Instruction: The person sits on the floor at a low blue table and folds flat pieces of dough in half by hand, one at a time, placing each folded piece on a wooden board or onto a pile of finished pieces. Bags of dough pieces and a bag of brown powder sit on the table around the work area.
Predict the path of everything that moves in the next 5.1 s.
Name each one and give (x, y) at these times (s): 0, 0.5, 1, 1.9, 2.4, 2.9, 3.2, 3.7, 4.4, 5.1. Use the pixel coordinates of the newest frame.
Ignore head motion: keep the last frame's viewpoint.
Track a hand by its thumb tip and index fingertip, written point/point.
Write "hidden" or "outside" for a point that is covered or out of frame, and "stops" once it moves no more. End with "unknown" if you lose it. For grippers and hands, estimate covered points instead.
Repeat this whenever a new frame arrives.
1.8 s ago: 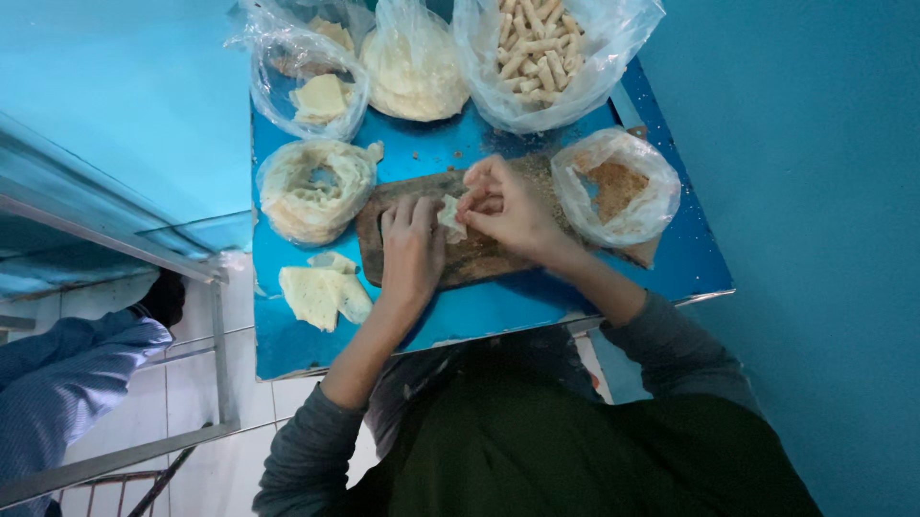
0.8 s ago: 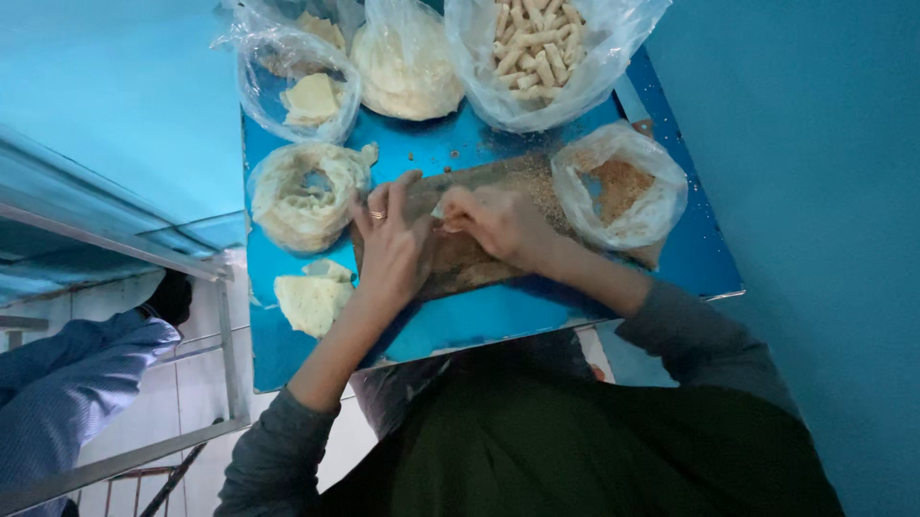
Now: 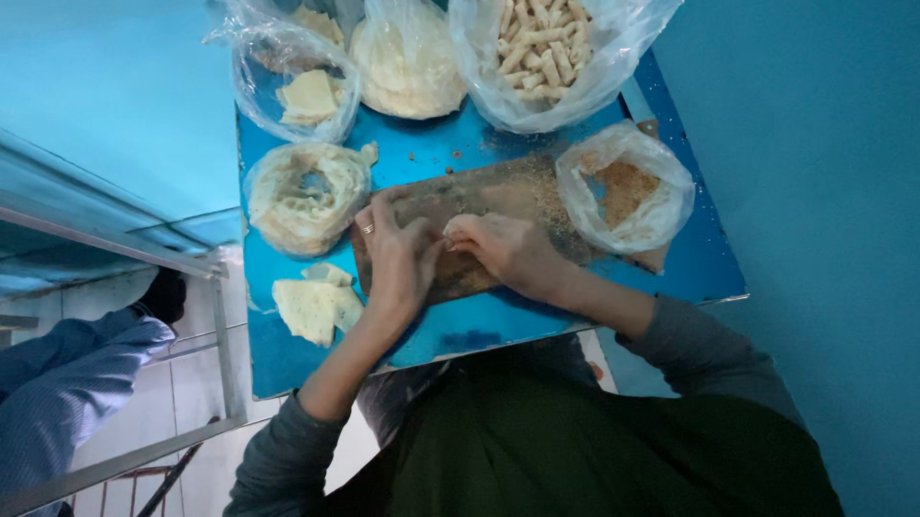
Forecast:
small pale dough wrapper: (447, 233) (447, 231) (451, 224) (462, 197) hidden hidden hidden hidden hidden hidden
triangular pale dough wrapper: hidden hidden hidden hidden hidden (379, 293) (408, 278) (452, 248) stops
pale dough wrapper piece: hidden hidden hidden hidden hidden hidden hidden (408, 308) (366, 315) (358, 321)
left hand: (440, 247)/(430, 233) (437, 236)/(434, 223) (433, 223)/(423, 193) (337, 299)/(312, 272) (334, 298)/(321, 289) (372, 301)/(361, 294) (392, 298)/(381, 285) (409, 284)/(406, 268) (341, 283)/(328, 269) (458, 278)/(440, 259)
right hand: (458, 250)/(455, 233) (457, 243)/(458, 227) (447, 218)/(443, 196) (465, 210)/(457, 164) (553, 38)/outside (387, 316)/(361, 252) (424, 293)/(408, 232) (467, 242)/(463, 195) (486, 225)/(473, 182) (487, 242)/(459, 207)

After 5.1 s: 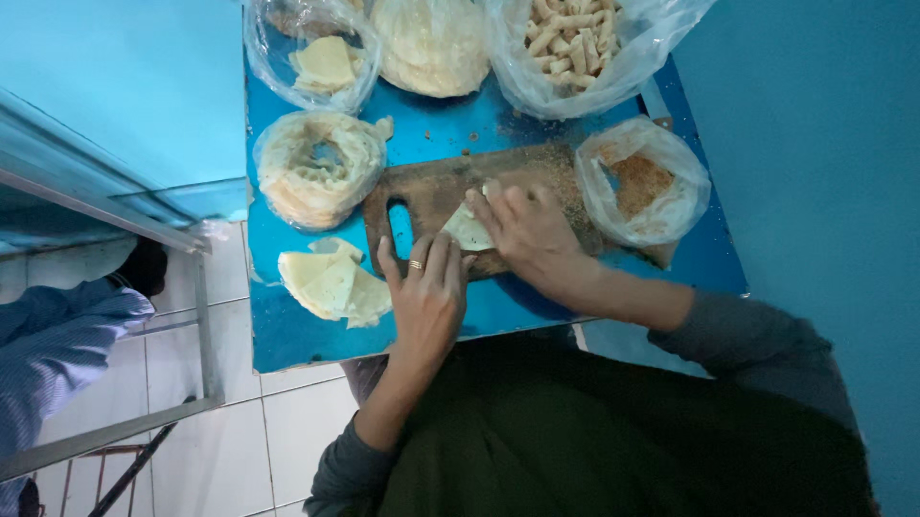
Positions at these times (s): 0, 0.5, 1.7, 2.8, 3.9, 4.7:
left hand: (467, 262)/(451, 242) (461, 264)/(453, 252) (443, 242)/(431, 239) (447, 233)/(449, 212) (451, 255)/(456, 237) (452, 218)/(450, 206)
right hand: (498, 228)/(472, 190) (635, 185)/(638, 156) (470, 242)/(469, 227) (496, 230)/(502, 194) (486, 236)/(483, 206) (473, 223)/(474, 199)

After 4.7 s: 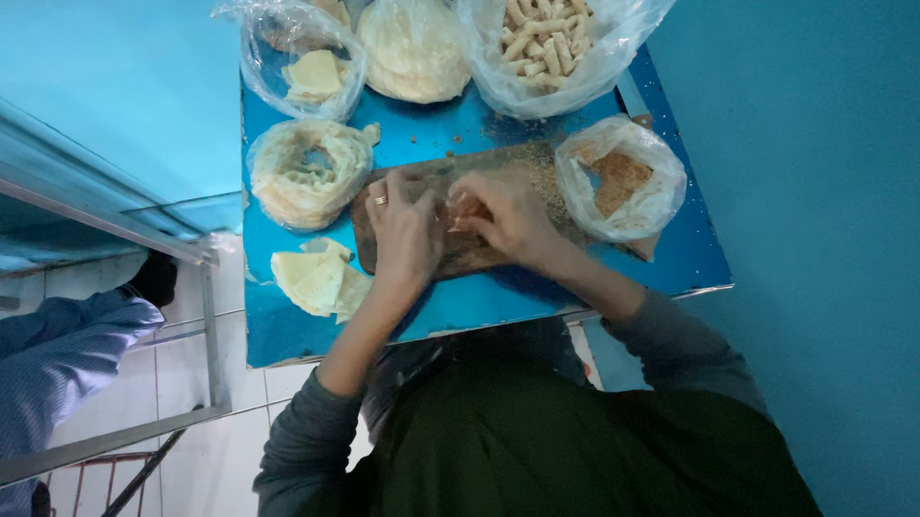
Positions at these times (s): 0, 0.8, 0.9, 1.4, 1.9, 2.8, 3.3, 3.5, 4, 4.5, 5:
triangular pale dough wrapper: (448, 220) (450, 211) (449, 207) (452, 207) (446, 211) (440, 202) (558, 38) hidden hidden hidden hidden
pale dough wrapper piece: (352, 293) (352, 293) (352, 293) (352, 293) (352, 293) (352, 293) (352, 293) (352, 293) (325, 281) (530, 167) (533, 176)
left hand: (440, 218)/(438, 207) (441, 222)/(443, 197) (436, 216)/(437, 205) (437, 214)/(434, 204) (429, 201)/(435, 186) (309, 308)/(293, 282) (346, 308)/(318, 284) (332, 305)/(312, 288) (314, 301)/(309, 295) (316, 297)/(306, 289) (406, 293)/(404, 274)
right hand: (459, 222)/(459, 199) (455, 225)/(455, 197) (453, 219)/(456, 191) (458, 218)/(456, 205) (454, 204)/(449, 189) (456, 216)/(436, 190) (568, 56)/(576, 67) (589, 10)/outside (351, 316)/(320, 303) (530, 176)/(531, 147) (541, 189)/(541, 166)

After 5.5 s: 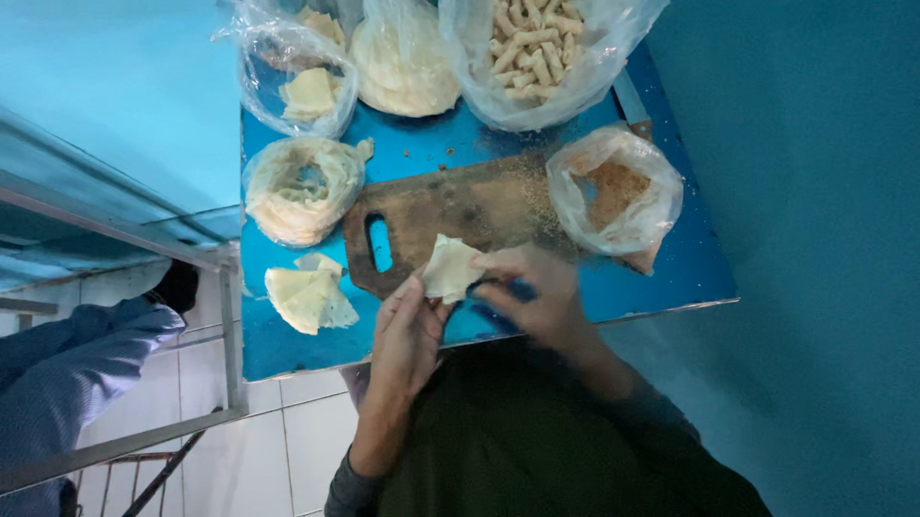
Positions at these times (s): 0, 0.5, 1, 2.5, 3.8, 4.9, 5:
pale dough wrapper piece: (451, 269) (456, 273) (498, 219) (428, 222) (424, 199) (415, 202) (409, 198)
thin translucent dough wrapper: hidden hidden (390, 269) hidden hidden (447, 250) (427, 244)
left hand: (414, 277)/(443, 256) (405, 293)/(451, 258) (322, 313)/(362, 261) (395, 235)/(402, 195) (374, 240)/(367, 221) (429, 254)/(413, 239) (415, 253)/(397, 230)
right hand: (481, 293)/(484, 264) (468, 294)/(483, 255) (518, 215)/(543, 183) (446, 215)/(440, 177) (422, 256)/(382, 222) (437, 226)/(404, 193) (427, 221)/(395, 191)

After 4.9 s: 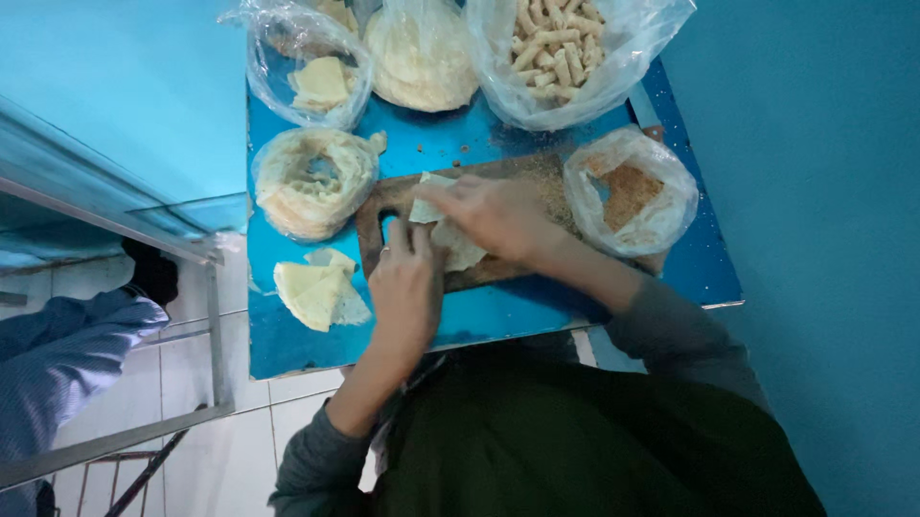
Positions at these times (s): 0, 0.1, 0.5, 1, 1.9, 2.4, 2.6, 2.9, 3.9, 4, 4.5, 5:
pale dough wrapper piece: (430, 198) (422, 194) (434, 202) (447, 172) (442, 235) (453, 232) stops
thin translucent dough wrapper: (459, 247) (440, 241) (448, 224) (429, 210) stops
left hand: (439, 251)/(424, 236) (427, 250)/(409, 226) (424, 252)/(433, 209) (444, 248)/(438, 214) (423, 248)/(418, 219) (434, 262)/(431, 225) (436, 264)/(432, 225) (438, 266)/(433, 227) stops
right hand: (450, 223)/(419, 188) (439, 218)/(409, 187) (447, 191)/(437, 160) (466, 174)/(465, 123) (453, 229)/(449, 184) (462, 213)/(439, 175) (475, 182)/(430, 183) (492, 189)/(455, 210) (496, 225)/(480, 197) (493, 227)/(466, 196) (357, 174)/(343, 164) (350, 187)/(353, 181)

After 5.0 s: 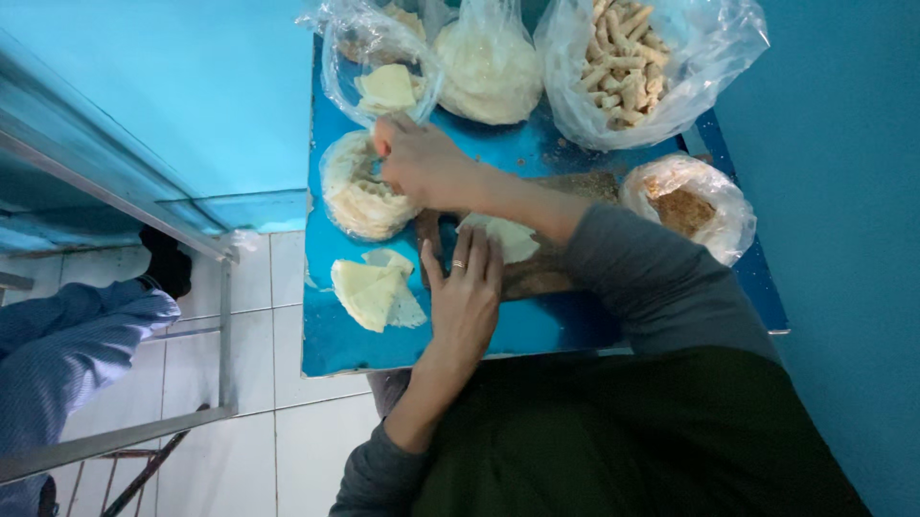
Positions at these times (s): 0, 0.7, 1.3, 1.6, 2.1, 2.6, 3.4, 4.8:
left hand: (490, 275)/(489, 240) (483, 278)/(485, 238) (477, 277)/(484, 246) (476, 274)/(477, 245) (463, 276)/(473, 241) (454, 276)/(444, 263) (471, 260)/(465, 257) (485, 255)/(492, 233)
right hand: (401, 192)/(404, 186) (522, 218)/(492, 190) (517, 225)/(483, 208) (523, 240)/(489, 211) (676, 223)/(677, 206) (641, 251)/(645, 224) (639, 215)/(667, 189) (519, 243)/(528, 208)

